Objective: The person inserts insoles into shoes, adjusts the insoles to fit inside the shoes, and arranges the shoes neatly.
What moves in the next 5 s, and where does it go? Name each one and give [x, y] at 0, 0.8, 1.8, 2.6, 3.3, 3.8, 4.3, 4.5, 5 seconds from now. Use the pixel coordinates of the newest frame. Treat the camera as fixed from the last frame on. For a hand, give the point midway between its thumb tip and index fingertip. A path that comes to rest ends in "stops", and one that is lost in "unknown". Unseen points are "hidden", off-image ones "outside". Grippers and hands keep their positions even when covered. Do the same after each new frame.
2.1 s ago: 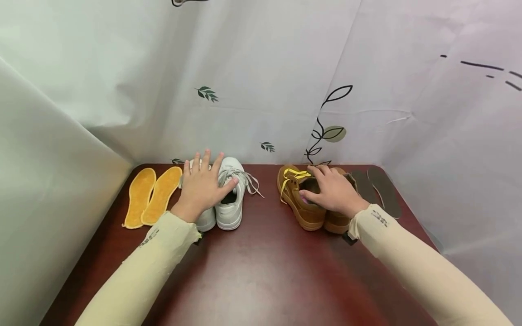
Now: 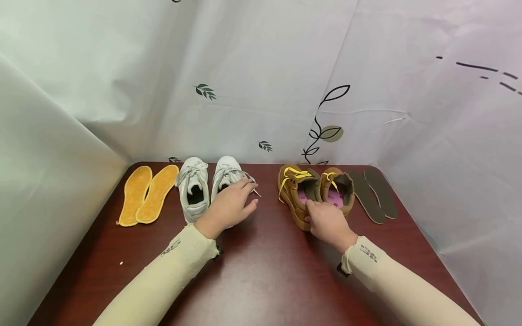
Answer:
brown shoe with yellow laces: [299, 196] [296, 196] [287, 202] [279, 216] [274, 229] stops
left hand: [252, 194] [260, 194] [267, 192] [260, 205] [262, 218] [260, 210] [267, 207] stops
right hand: [308, 218] [303, 219] [290, 233] [280, 244] [276, 264] stops

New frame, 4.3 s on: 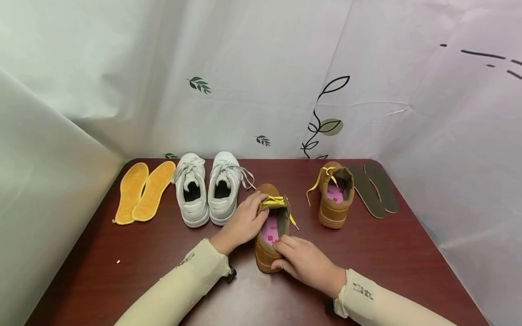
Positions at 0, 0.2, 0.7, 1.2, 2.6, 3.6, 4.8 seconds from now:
dark olive insole: [382, 186] [382, 186] [382, 186] [382, 186] [381, 184] [390, 197] [391, 202]
right hand: [270, 264] [270, 264] [272, 262] [289, 237] [365, 193] [384, 202] [389, 202]

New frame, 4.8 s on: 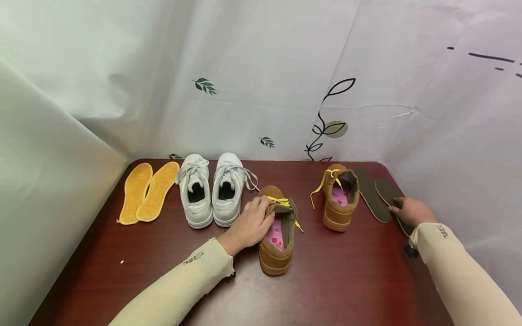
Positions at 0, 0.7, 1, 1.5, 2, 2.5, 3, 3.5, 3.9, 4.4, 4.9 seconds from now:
dark olive insole: [396, 205] [398, 208] [398, 202] [392, 194] [374, 198] [347, 214] [327, 242] [316, 256] [305, 250] [294, 241] [294, 249]
right hand: [394, 205] [398, 212] [400, 204] [395, 198] [376, 204] [351, 221] [329, 247] [315, 258] [303, 251] [289, 243] [288, 253]

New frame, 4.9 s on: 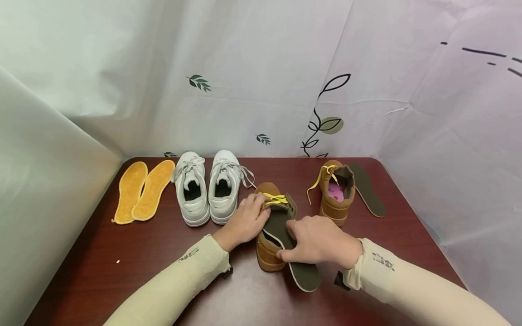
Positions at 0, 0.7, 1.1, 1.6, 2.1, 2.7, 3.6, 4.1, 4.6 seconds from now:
dark olive insole: [291, 245] [282, 234] [283, 238] [282, 234] [279, 231] [277, 227] [273, 227] stops
right hand: [285, 250] [277, 239] [276, 248] [283, 247] [273, 245] [283, 245] [273, 235] stops

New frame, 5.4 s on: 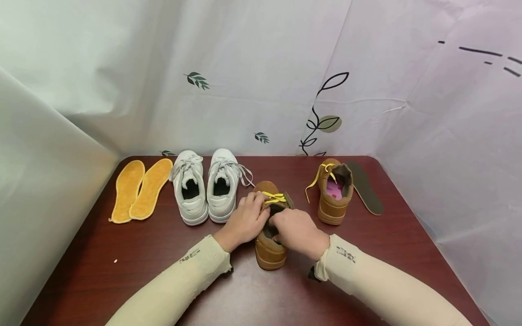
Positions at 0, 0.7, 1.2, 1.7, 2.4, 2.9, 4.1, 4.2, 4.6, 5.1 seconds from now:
brown shoe with yellow laces: [272, 225] [271, 225] [272, 226] [272, 226] [273, 226] [272, 226] [279, 211] [282, 205] [291, 184] [299, 181]
dark olive insole: [271, 229] [270, 229] [271, 228] [272, 226] [273, 227] [273, 227] [283, 221] [286, 216] [295, 195] [301, 189]
left hand: [265, 205] [265, 205] [265, 205] [265, 205] [266, 205] [265, 204] [251, 200] [253, 196] [263, 187] [279, 189]
right hand: [273, 239] [274, 235] [274, 239] [271, 243] [270, 262] [269, 268] [282, 258] [284, 253] [293, 229] [297, 220]

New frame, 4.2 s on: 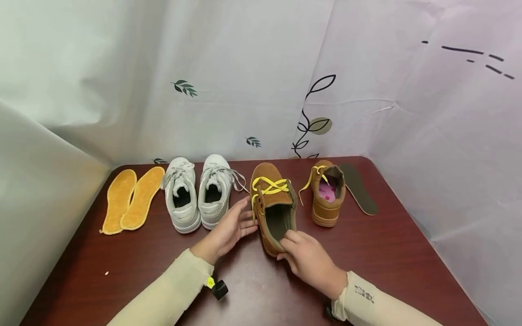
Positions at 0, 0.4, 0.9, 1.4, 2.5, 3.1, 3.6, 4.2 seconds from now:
brown shoe with yellow laces: [273, 209] [282, 187] [290, 184] [292, 192] stops
dark olive insole: [277, 220] [286, 199] [292, 192] stops
left hand: [244, 201] [255, 191] [270, 193] [279, 203] [276, 222] [253, 239] [249, 239] [241, 237]
right hand: [277, 258] [284, 233] [289, 223] [291, 216] [292, 212] [320, 208] [324, 220] [324, 222]

